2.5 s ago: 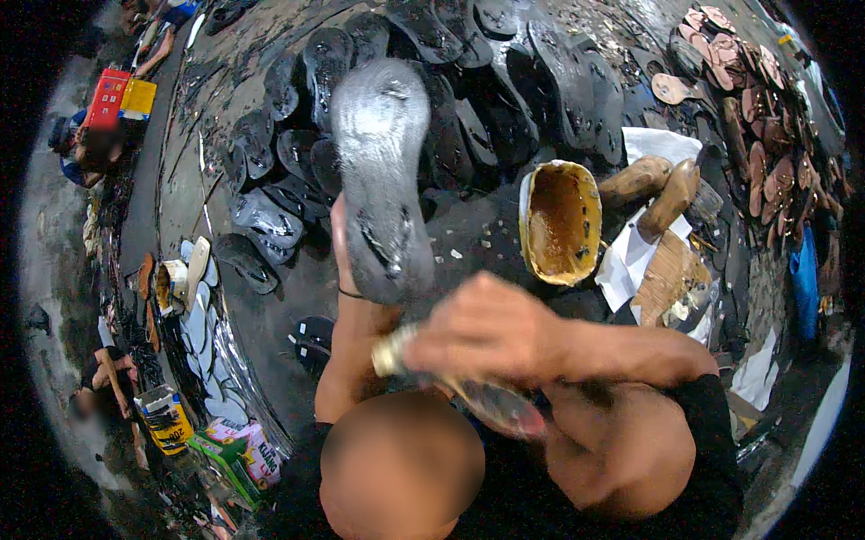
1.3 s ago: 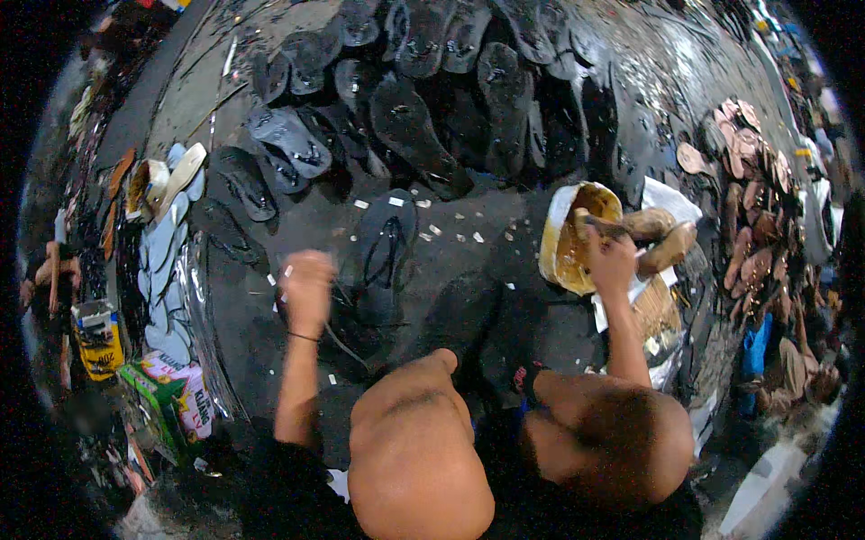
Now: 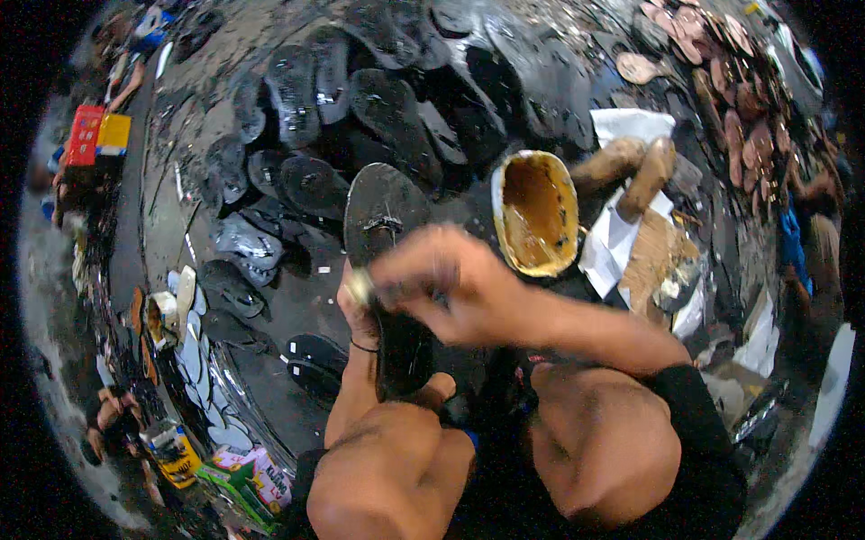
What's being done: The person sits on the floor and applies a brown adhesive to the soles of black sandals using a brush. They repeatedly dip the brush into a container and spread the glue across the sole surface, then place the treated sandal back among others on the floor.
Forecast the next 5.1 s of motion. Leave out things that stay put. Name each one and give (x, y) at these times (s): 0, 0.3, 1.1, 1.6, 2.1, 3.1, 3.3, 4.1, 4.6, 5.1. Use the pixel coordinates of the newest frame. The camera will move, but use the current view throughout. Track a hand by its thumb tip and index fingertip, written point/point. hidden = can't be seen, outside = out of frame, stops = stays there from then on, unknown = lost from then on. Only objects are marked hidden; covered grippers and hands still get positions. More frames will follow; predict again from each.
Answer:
wooden-handled glue brush: (412, 283) (442, 127) (579, 242) (422, 152) (448, 376) (550, 242) (592, 248) (605, 236) (602, 250) (592, 245)
black sandal: (391, 277) (382, 267) (375, 295) (391, 209) (355, 185) (425, 108) (473, 57) (482, 81) stops
black sandal: (316, 362) (316, 362) (316, 362) (316, 362) (316, 362) (316, 362) (316, 362) (336, 400) (392, 325) (331, 379)
left hand: (333, 270)/(358, 239) (332, 267)/(364, 232) (334, 297)/(364, 283) (360, 216)/(399, 212) (321, 210)/(355, 186) (398, 116)/(409, 101) (463, 79)/(462, 75) (348, 401)/(336, 401) (420, 330)/(415, 316) (364, 371)/(343, 358)
right hand: (405, 283)/(390, 258) (420, 163)/(417, 141) (574, 258)/(589, 246) (395, 196)/(388, 170) (435, 352)/(402, 342) (520, 263)/(519, 243) (562, 257)/(561, 251) (583, 252)/(593, 242) (579, 263)/(587, 257) (579, 266)/(589, 255)

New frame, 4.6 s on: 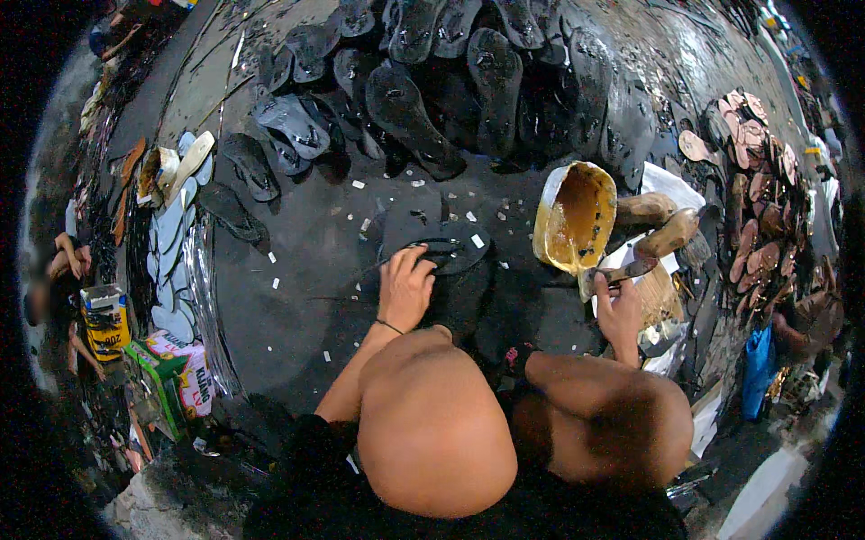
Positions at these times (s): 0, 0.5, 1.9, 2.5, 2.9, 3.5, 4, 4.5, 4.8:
wooden-handled glue brush: (619, 274) (611, 268) (510, 192) (490, 262) (643, 237) (543, 126) (500, 267) (545, 229) (531, 238)
black sandal: (435, 251) (334, 286) (443, 184) (406, 201) (408, 223) (483, 142) (481, 103) (475, 125) (376, 123)
left hand: (428, 278)/(430, 263) (353, 299)/(337, 278) (398, 170)/(444, 163) (358, 164)/(379, 154) (376, 231)/(408, 234) (439, 139)/(470, 140) (430, 121)/(465, 125) (425, 118)/(461, 115) (348, 132)/(361, 121)
right hand: (597, 276)/(603, 276) (594, 280)/(603, 276) (485, 209)/(487, 185) (481, 272)/(477, 258) (616, 228)/(625, 222) (513, 143)/(508, 116) (499, 229)/(483, 199) (496, 263)/(479, 243) (511, 256)/(508, 234)

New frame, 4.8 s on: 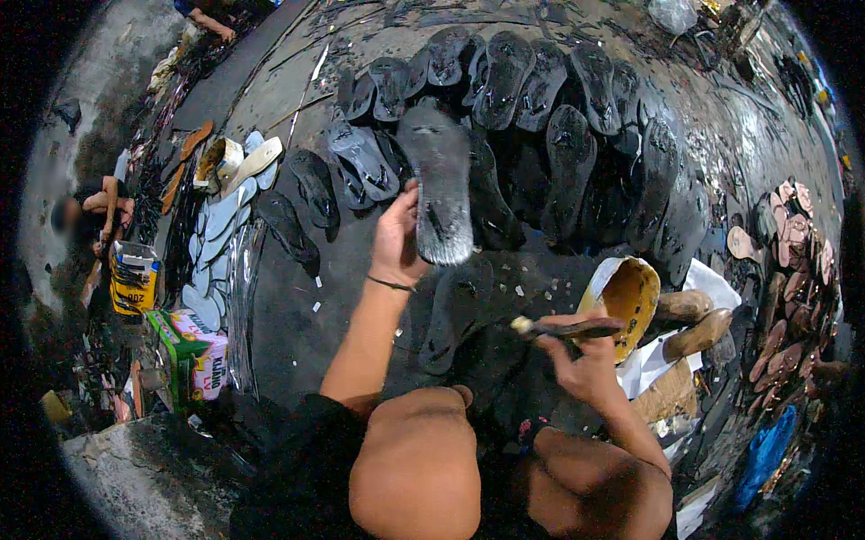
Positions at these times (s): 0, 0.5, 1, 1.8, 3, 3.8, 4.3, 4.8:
wooden-handled glue brush: (568, 328) (664, 313) (642, 347) (595, 219) (582, 248) (529, 411) (541, 348) (688, 350)
black sandal: (439, 185) (402, 181) (402, 181) (402, 181) (402, 181) (402, 181) (402, 181) hidden
black sandal: (454, 313) (454, 313) (502, 314) (534, 310) (571, 244) (606, 232) (464, 171) hidden
left hand: (410, 188)/(425, 179) (447, 333)/(434, 312) (506, 315)/(504, 278) (470, 249)/(497, 244) (486, 221)/(517, 233) (518, 207)/(548, 207) (434, 159)/(462, 152) (322, 147)/(318, 138)
right hand: (545, 341)/(547, 320) (642, 307)/(651, 303) (614, 352)/(614, 339) (567, 236)/(572, 221) (547, 269)/(551, 248) (546, 336)/(542, 304) (523, 358)/(519, 346) (681, 360)/(673, 363)

